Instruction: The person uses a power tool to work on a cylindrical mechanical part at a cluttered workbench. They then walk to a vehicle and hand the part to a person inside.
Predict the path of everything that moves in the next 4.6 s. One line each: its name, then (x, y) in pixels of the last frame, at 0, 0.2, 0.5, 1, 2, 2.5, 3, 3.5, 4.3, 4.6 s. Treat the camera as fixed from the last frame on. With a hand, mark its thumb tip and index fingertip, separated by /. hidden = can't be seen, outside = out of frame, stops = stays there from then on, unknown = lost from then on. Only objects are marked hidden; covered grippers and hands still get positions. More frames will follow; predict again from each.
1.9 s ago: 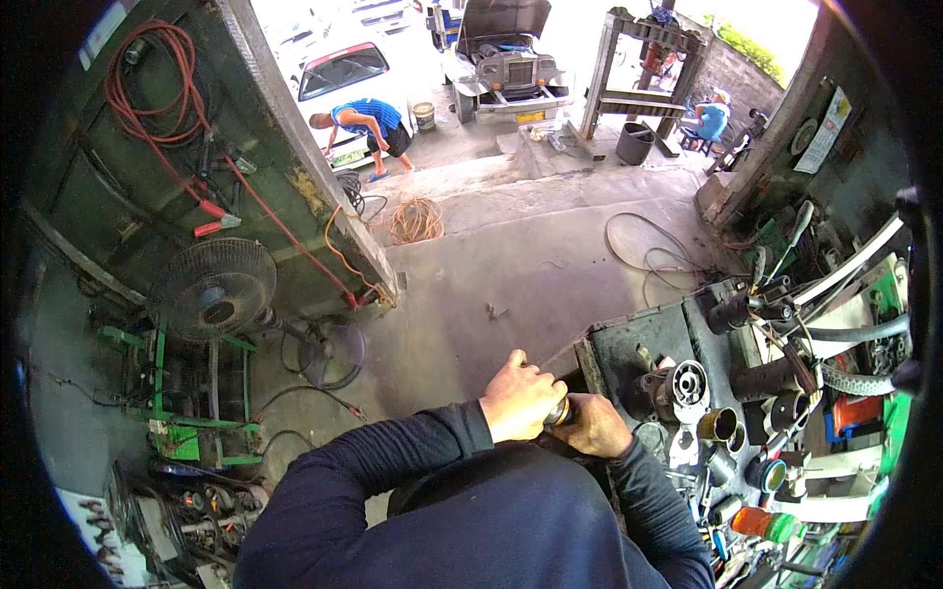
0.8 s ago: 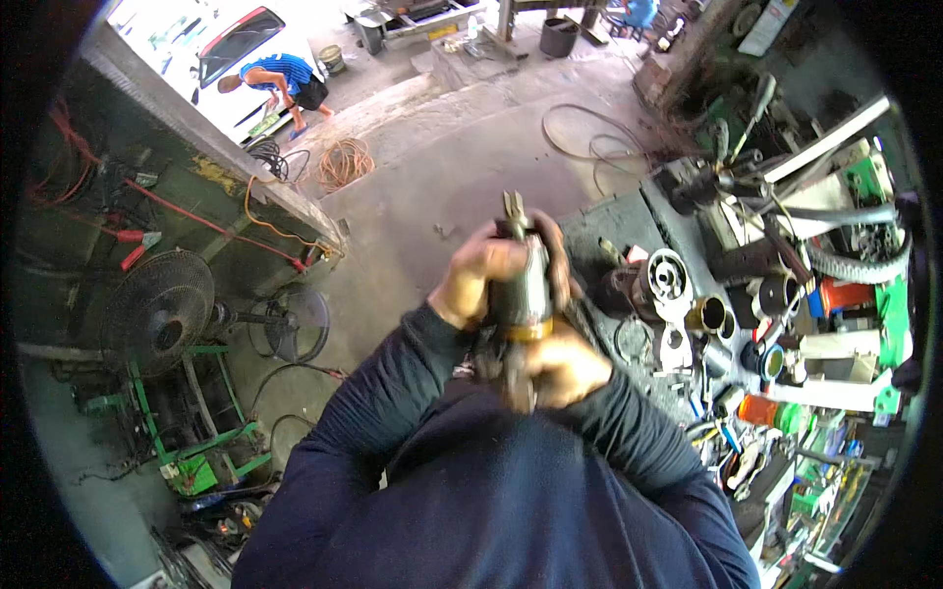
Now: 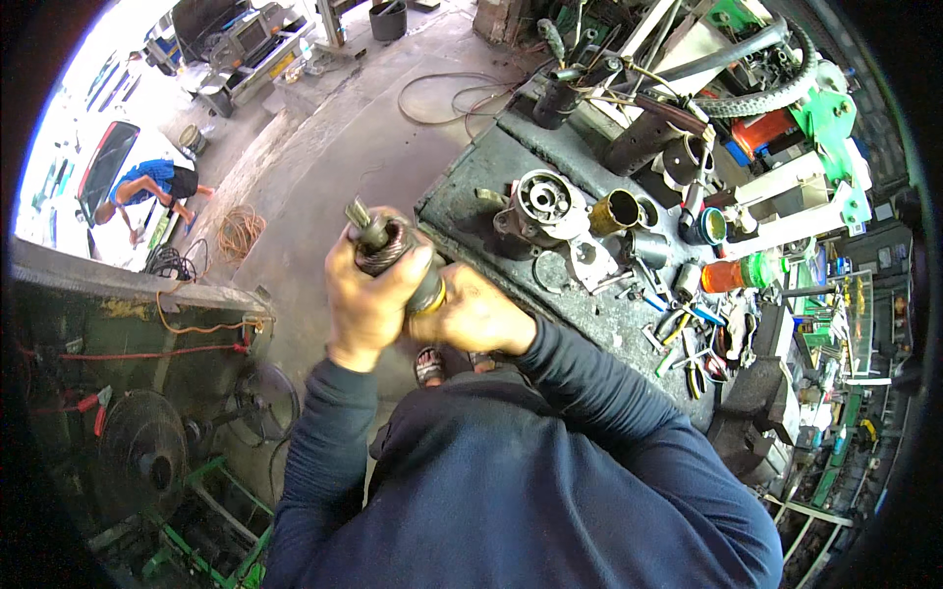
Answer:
starter motor armature with yellow band: (401, 265) (405, 317) (431, 259) (431, 298) (421, 260) (471, 294) (541, 293) (629, 249) (598, 234) (569, 231)
strip of sandpaper: (427, 421) (428, 431) (429, 427) (429, 420) (432, 393) (433, 380) (489, 382) (606, 338) (696, 294) (595, 292)
left hand: (407, 268)/(408, 228) (403, 330)/(429, 264) (464, 261)/(451, 224) (431, 286)/(468, 240) (430, 240)/(422, 224) (483, 297)/(500, 257) (555, 288)/(582, 246) (657, 262)/(648, 229) (593, 193)/(600, 193) (556, 191)/(569, 189)
right hand: (411, 346)/(404, 339) (410, 400)/(408, 398) (437, 314)/(445, 312) (432, 373)/(422, 369) (429, 315)/(443, 310) (445, 366)/(440, 358) (529, 375)/(500, 360) (612, 302)/(604, 296) (676, 298)/(700, 269) (593, 263)/(612, 236)

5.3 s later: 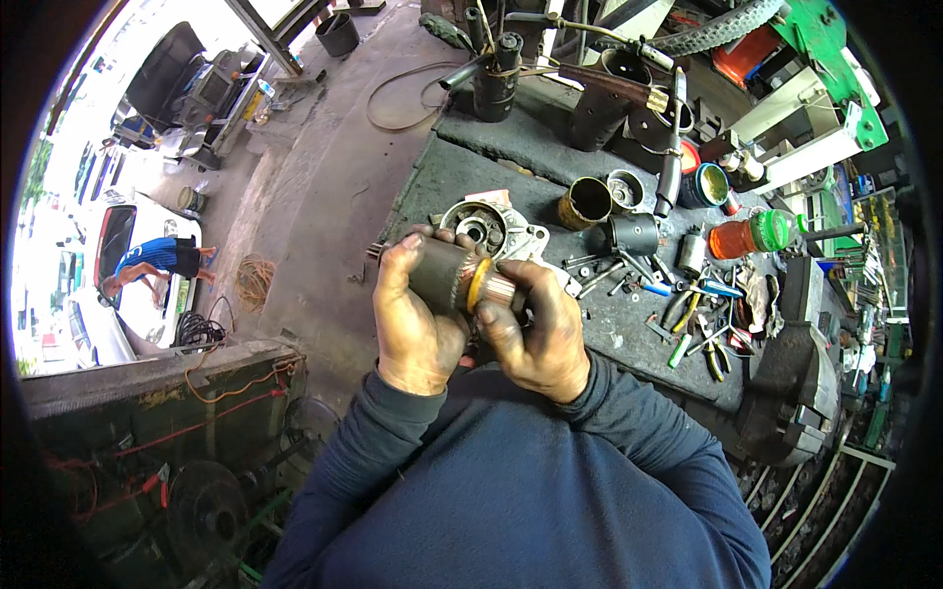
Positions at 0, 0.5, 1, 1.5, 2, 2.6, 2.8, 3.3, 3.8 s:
starter motor armature with yellow band: (443, 274) (433, 320) (452, 328) (473, 335) (447, 360) (425, 369) (416, 376) (404, 413) (387, 405)
strip of sandpaper: (486, 336) (684, 296) hidden hidden hidden hidden hidden hidden hidden
left hand: (410, 247)/(424, 232) (433, 310)/(436, 269) (480, 339)/(436, 274) (510, 351)/(462, 302) (482, 378)/(450, 338) (440, 384)/(415, 341) (446, 400)/(423, 347) (405, 408)/(417, 359) (412, 407)/(384, 370)
right hand: (486, 306)/(503, 272) (666, 294)/(681, 276) (695, 211)/(699, 201) (715, 237)/(710, 188) (524, 347)/(466, 320) (483, 362)/(450, 334) (490, 380)/(450, 348) (453, 367)/(397, 341) (426, 399)/(369, 366)

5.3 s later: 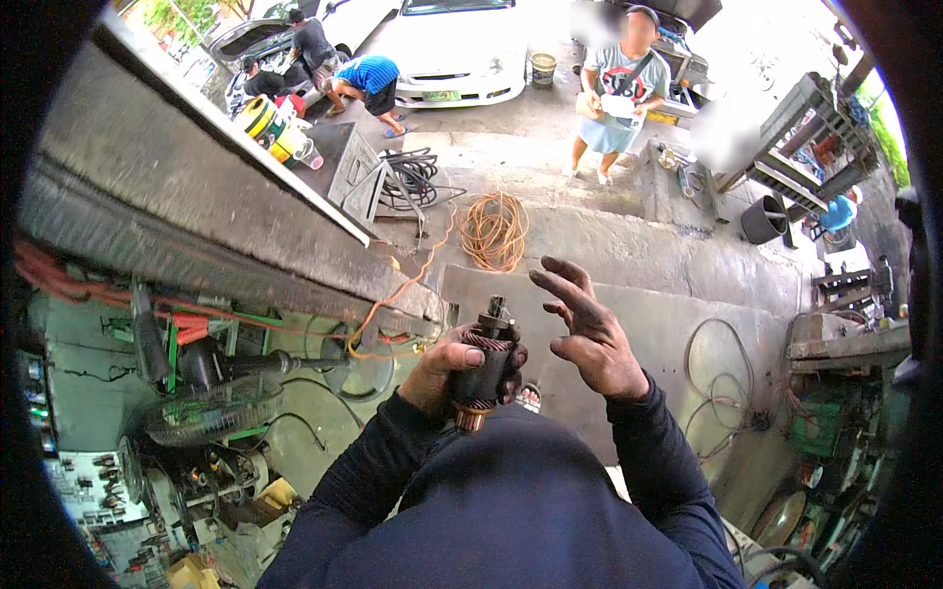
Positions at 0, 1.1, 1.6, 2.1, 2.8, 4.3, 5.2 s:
starter motor armature with yellow band: (482, 368) (446, 286) (463, 376) (451, 334) (427, 304) (436, 342) (525, 292)
left hand: (473, 357)/(517, 336) (461, 268)/(453, 277) (481, 378)/(462, 389) (467, 328)/(451, 341) (443, 299)/(418, 295) (455, 341)/(431, 343) (531, 260)/(531, 274)
right hand: (557, 355)/(524, 285) (641, 277)/(639, 272) (651, 279)/(649, 282) (645, 263)/(641, 262) (638, 284)/(638, 285) (636, 274)/(632, 277) (603, 432)/(606, 423)

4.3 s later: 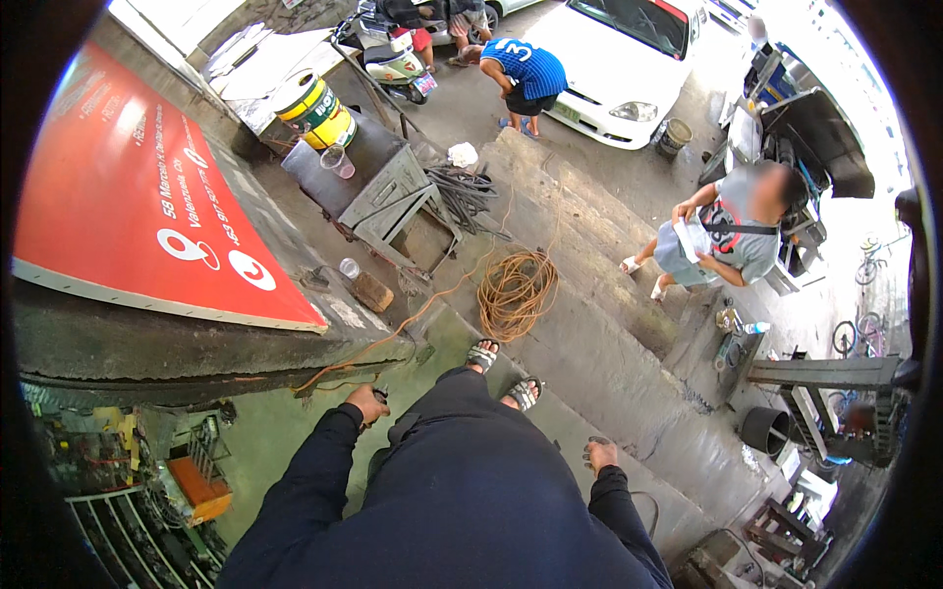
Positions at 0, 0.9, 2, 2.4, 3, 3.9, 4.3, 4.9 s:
starter motor armature with yellow band: (374, 401) (445, 438) outside outside outside outside outside outside
left hand: (388, 412)/(372, 395) (474, 416)/(469, 423) outside outside outside outside outside outside
right hand: (590, 444)/(587, 441) (459, 543)/(469, 536) outside outside outside outside outside outside

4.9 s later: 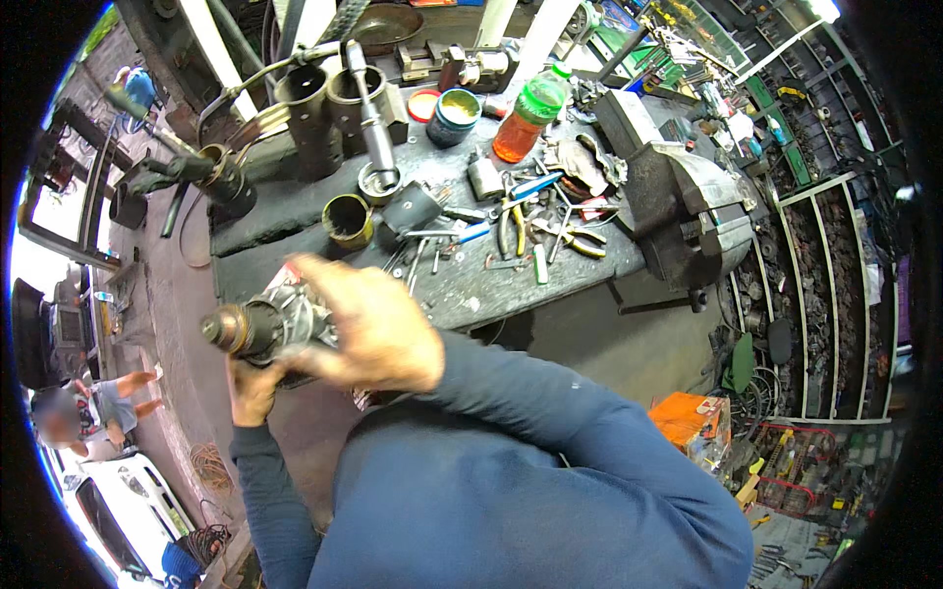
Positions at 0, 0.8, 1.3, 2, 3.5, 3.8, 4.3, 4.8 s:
starter motor armature with yellow band: (248, 328) (252, 336) (256, 324) (228, 317) stops
silver starter gear housing: (298, 320) (305, 323) (317, 320) (303, 334) (303, 334) (303, 334) (303, 334) (320, 326)
black cylindrical motor casing with cable: (411, 209) (411, 209) (411, 209) (413, 216) (185, 324) (200, 311) (254, 325) (258, 326)
left hand: (289, 358)/(256, 318) (306, 386)/(237, 374) (301, 336)/(253, 309) (330, 455)/(294, 452) (147, 372)/(152, 303) (198, 357)/(157, 281) (274, 357)/(210, 278) (269, 358)/(218, 269)
right hand: (302, 347)/(313, 249) (596, 168)/(624, 152) (483, 292)/(490, 265) (414, 208)/(420, 207) (237, 346)/(230, 308) (256, 316)/(252, 287) (399, 312)/(403, 304) (353, 326)/(355, 313)

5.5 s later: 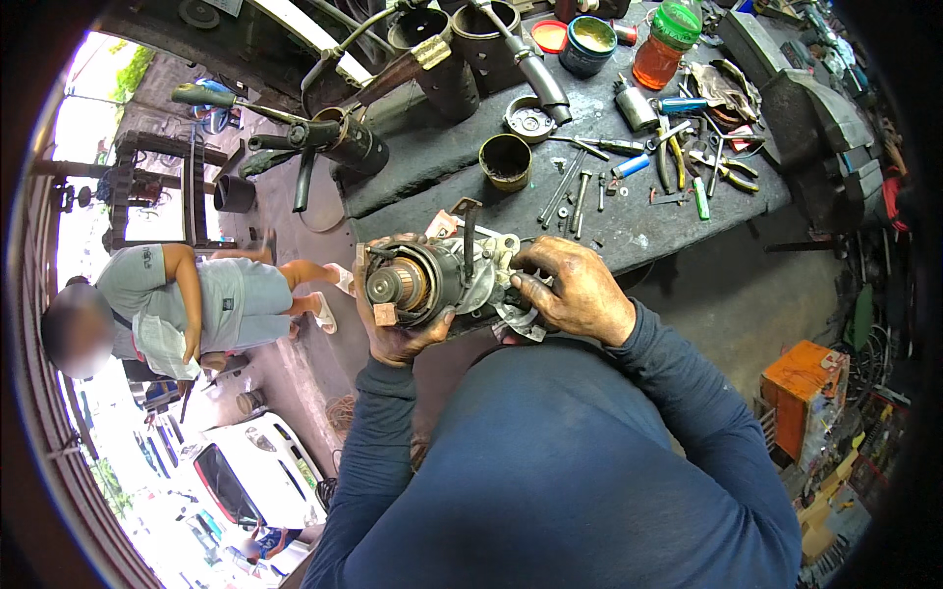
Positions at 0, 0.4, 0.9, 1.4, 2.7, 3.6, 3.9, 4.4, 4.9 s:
silver starter gear housing: (488, 275) (479, 281) (463, 278) stops
dirty crumpled rag: (723, 91) (723, 91) (723, 91) (723, 91) (723, 91) (811, 48) (718, 88) stops
left hand: (453, 315)/(386, 241) (443, 332)/(369, 265) (437, 331)/(426, 323) (426, 359)/(409, 340) (434, 393)/(430, 390) (512, 422)/(505, 424) (509, 412)/(503, 412) (375, 329)/(343, 318) (436, 314)/(409, 289)
right hand: (521, 284)/(516, 262) (505, 285)/(496, 259) (410, 221)/(405, 211) (393, 252)/(370, 222) (732, 156)/(741, 124) (823, 75)/(824, 62) (735, 126)/(740, 106) (638, 266)/(632, 247) (629, 263)/(624, 238)

